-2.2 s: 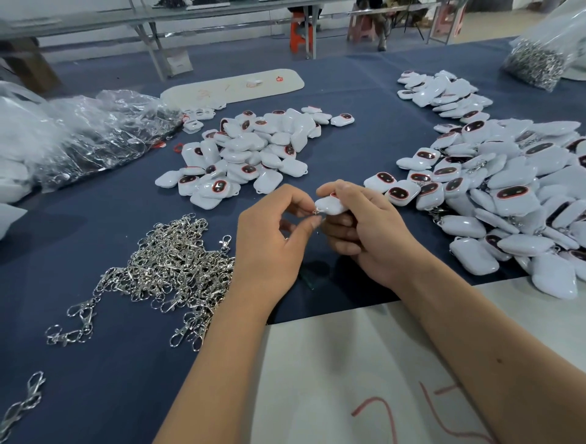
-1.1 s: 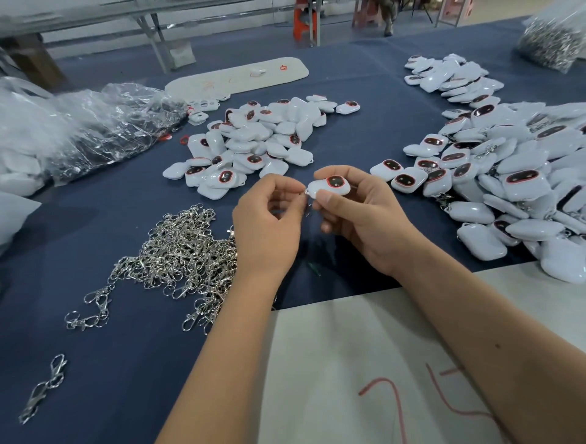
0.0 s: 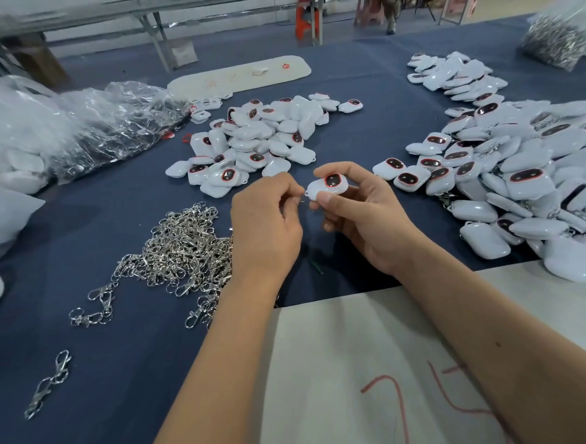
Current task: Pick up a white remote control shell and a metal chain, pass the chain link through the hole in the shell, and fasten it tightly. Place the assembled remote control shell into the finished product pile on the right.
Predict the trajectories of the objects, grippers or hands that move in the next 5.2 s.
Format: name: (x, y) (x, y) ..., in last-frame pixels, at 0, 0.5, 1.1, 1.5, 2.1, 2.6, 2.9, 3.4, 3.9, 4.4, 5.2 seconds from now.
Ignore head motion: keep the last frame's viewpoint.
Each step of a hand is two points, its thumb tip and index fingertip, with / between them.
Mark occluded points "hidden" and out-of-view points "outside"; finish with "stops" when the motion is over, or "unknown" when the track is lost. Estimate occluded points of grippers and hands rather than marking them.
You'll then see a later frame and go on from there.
white remote control shell: (327, 186) (328, 180) (326, 184) (328, 184) (345, 176) (421, 158) stops
metal chain clasp: (301, 198) (305, 192) (300, 203) (302, 195) (322, 197) hidden hidden hidden hidden hidden hidden
white remote control shell: (223, 177) (223, 177) (223, 177) (223, 177) (223, 177) (223, 177) (223, 177) (269, 205) (310, 213) (336, 192) (351, 188)
metal chain clasp: (291, 231) (291, 231) (291, 231) (291, 231) (291, 231) (291, 231) (291, 231) (291, 231) (284, 229) (300, 207) (304, 193)
left hand: (292, 198)/(302, 196) (300, 190)/(296, 184) (301, 198)/(298, 191) (297, 198)/(302, 191) (301, 202)/(305, 187) (285, 214)/(282, 216) (249, 200)/(228, 178) (266, 201)/(273, 192) (297, 229)/(286, 221) (297, 204)/(298, 197) (295, 203)/(290, 189)
right hand: (317, 198)/(315, 179) (320, 192)/(315, 170) (316, 197)/(312, 172) (321, 196)/(314, 171) (330, 183)/(335, 168) (321, 199)/(316, 184) (283, 233)/(277, 207) (304, 216)/(296, 195) (303, 213)/(310, 179) (315, 195)/(309, 190) (324, 190)/(325, 182)

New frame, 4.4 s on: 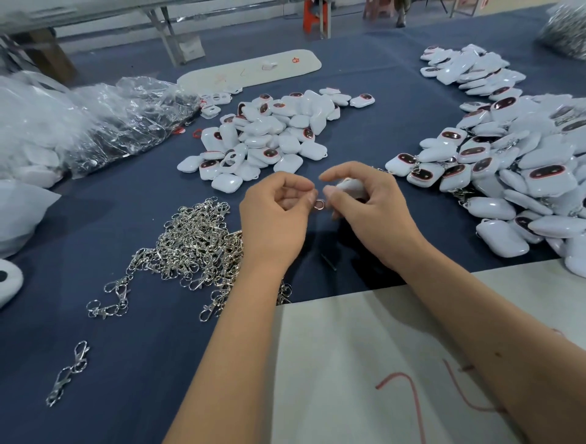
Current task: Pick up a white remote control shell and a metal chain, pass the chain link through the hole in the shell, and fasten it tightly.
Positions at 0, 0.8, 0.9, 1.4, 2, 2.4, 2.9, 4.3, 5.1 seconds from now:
white remote control shell: (352, 188) (366, 184) (367, 184) (355, 192) (358, 191) (356, 191) (360, 186) (350, 195) (346, 199)
metal chain clasp: (318, 202) (322, 188) (324, 189) (321, 197) (326, 191) (322, 183) (328, 182) (321, 205) (317, 209)
left hand: (309, 200)/(311, 193) (308, 199)/(303, 185) (308, 196)/(304, 183) (312, 190)/(314, 185) (320, 200)/(321, 202) (317, 192)/(317, 193) (319, 193)/(322, 194) (308, 202)/(315, 205) (302, 206)/(311, 211)
right hand: (328, 191)/(322, 185) (337, 185)/(339, 177) (339, 186)/(340, 175) (323, 195)/(324, 199) (329, 197)/(326, 196) (324, 193)/(322, 196) (329, 186)/(325, 187) (322, 201)/(321, 206) (319, 203)/(319, 209)

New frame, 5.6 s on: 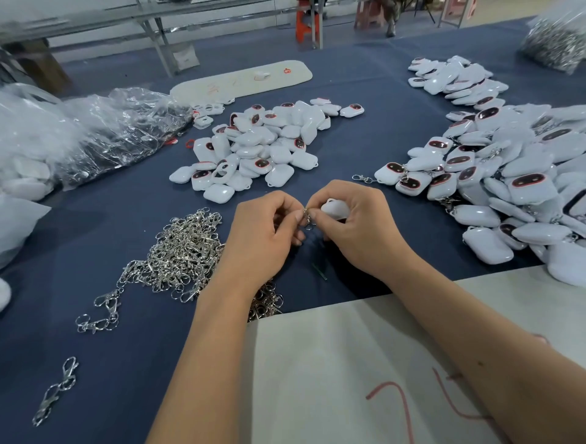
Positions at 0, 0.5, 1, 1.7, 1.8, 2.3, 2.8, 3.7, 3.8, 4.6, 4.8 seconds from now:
white remote control shell: (335, 209) (338, 204) (344, 202) (342, 204) (341, 205) (343, 206) (342, 209) (347, 202) (351, 199) (355, 192) (348, 196)
metal chain clasp: (308, 220) (309, 212) (314, 210) (313, 210) (312, 210) (314, 215) (313, 222) (317, 219) (320, 216) (321, 202) (315, 203)
left hand: (292, 214)/(300, 221) (301, 209)/(304, 213) (307, 205)/(312, 209) (307, 205)/(311, 213) (307, 205)/(310, 214) (303, 205)/(310, 212) (300, 210)/(308, 217) (306, 210)/(312, 214) (305, 206)/(312, 208) (308, 188)/(314, 191) (301, 195)/(307, 199)
right hand: (314, 212)/(312, 215) (315, 205)/(311, 208) (319, 202)/(314, 206) (325, 199)/(323, 205) (325, 201)/(324, 206) (317, 204)/(314, 214) (317, 213)/(313, 216) (317, 207)/(315, 213) (320, 204)/(317, 209) (323, 189)/(322, 196) (320, 192)/(315, 194)

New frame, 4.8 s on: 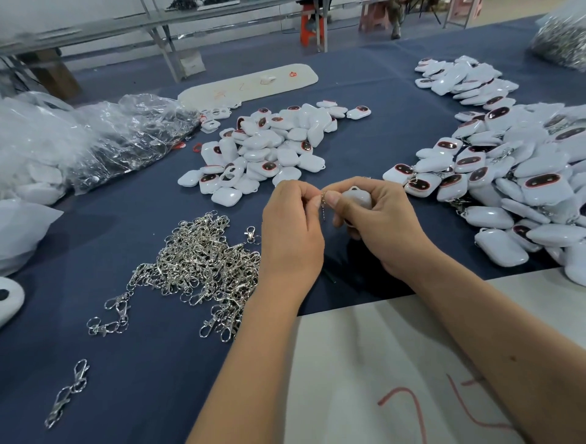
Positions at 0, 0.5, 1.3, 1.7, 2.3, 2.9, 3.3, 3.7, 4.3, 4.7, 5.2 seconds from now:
white remote control shell: (357, 198) (352, 197) (353, 205) (353, 208) (351, 205) (350, 202) (348, 192) (342, 188) (341, 191) (337, 193) (344, 196)
metal chain clasp: (323, 206) (335, 219) (337, 227) (339, 226) (335, 211) (325, 229) (330, 198) (314, 181) (316, 199) (313, 193) (310, 212)
left hand: (310, 198)/(315, 201) (319, 217)/(327, 221) (319, 217)/(326, 223) (314, 224)/(327, 224) (332, 215)/(334, 209) (324, 216)/(326, 218) (333, 204)/(328, 198) (323, 199)/(320, 192) (306, 198)/(319, 187) (314, 201)/(314, 193) (316, 217)/(327, 211)
right hand: (328, 194)/(323, 197) (341, 188)/(342, 183) (345, 201)/(340, 202) (343, 207)/(337, 206) (346, 198)/(341, 201) (343, 191)/(343, 195) (355, 169)/(349, 188) (344, 175)/(346, 186) (335, 191)/(337, 186) (332, 193)/(335, 190) (341, 179)/(346, 194)

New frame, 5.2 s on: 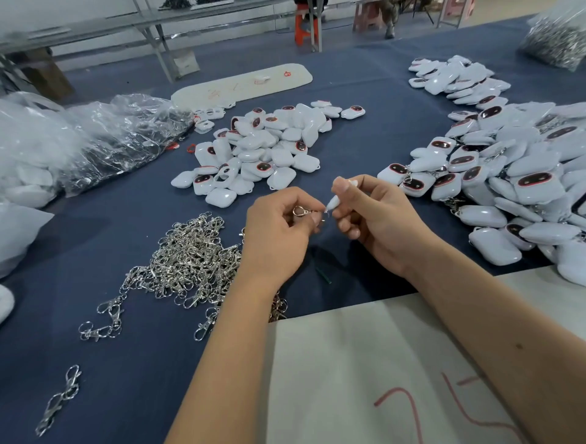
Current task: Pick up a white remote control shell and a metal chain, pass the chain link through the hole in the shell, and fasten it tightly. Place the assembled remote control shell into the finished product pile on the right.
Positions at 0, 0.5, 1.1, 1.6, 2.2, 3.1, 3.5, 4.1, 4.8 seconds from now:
white remote control shell: (339, 197) (333, 190) (333, 194) (386, 172) (398, 176) stops
metal chain clasp: (305, 212) (310, 196) (309, 206) (405, 174) hidden hidden hidden hidden hidden
white remote control shell: (221, 197) (221, 197) (221, 197) (221, 197) (233, 200) (318, 222) (332, 221) (338, 231) (345, 244)
metal chain clasp: (245, 236) (245, 236) (245, 236) (245, 236) (245, 236) (278, 252) (294, 234) (309, 222) (316, 212)
left hand: (311, 217)/(322, 212) (306, 202)/(312, 199) (300, 207)/(308, 211) (279, 207)/(268, 197) (260, 215)/(236, 195) (282, 252)/(265, 258) (292, 227)/(290, 238) (281, 223)/(285, 223) (312, 209)/(314, 205)
right hand: (335, 179)/(340, 194) (332, 193)/(328, 179) (329, 201)/(329, 186) (365, 175)/(388, 156) (338, 196)/(346, 173) (313, 222)/(301, 201) (343, 206)/(324, 214) (299, 234)/(311, 223) (322, 200)/(323, 213)

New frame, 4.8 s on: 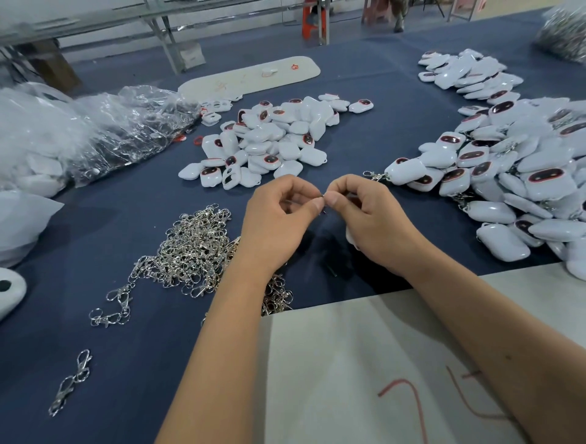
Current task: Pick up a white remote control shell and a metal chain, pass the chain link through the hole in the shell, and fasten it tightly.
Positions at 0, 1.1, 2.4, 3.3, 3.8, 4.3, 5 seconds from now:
white remote control shell: (352, 236) (356, 233) (362, 228) (364, 213) (362, 214) (369, 212) (367, 222)
metal chain clasp: (323, 204) (326, 204) (332, 198) (327, 187) (330, 198) (327, 204) (333, 195)
left hand: (319, 202)/(321, 198) (317, 199)/(323, 199) (319, 187)/(326, 192) (313, 188)/(318, 194) (313, 193)/(320, 199) (313, 199)/(320, 207) (322, 194)/(328, 200)
right hand: (330, 193)/(330, 206) (331, 192)/(326, 200) (335, 188)/(331, 193) (333, 188)/(329, 189) (334, 192)/(331, 198) (339, 192)/(336, 200) (337, 191)/(338, 193)

